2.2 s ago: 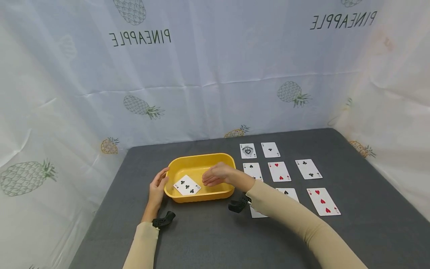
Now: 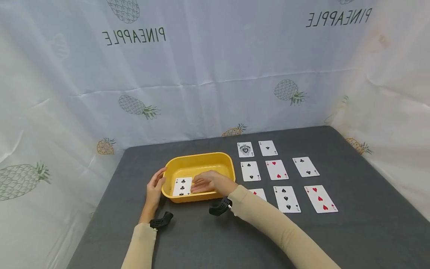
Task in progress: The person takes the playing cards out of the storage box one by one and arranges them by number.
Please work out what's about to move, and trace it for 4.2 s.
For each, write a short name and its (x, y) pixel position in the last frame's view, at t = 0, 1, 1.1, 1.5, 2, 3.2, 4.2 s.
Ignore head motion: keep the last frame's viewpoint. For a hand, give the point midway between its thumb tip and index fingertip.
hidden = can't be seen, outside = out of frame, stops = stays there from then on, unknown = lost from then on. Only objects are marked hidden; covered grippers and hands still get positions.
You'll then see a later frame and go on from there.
three of clubs playing card: (183, 188) (180, 185) (180, 185) (179, 182) (184, 180) (211, 168) hidden
right hand: (191, 184) (184, 185) (184, 185) (184, 183) (190, 181) (218, 169) unknown

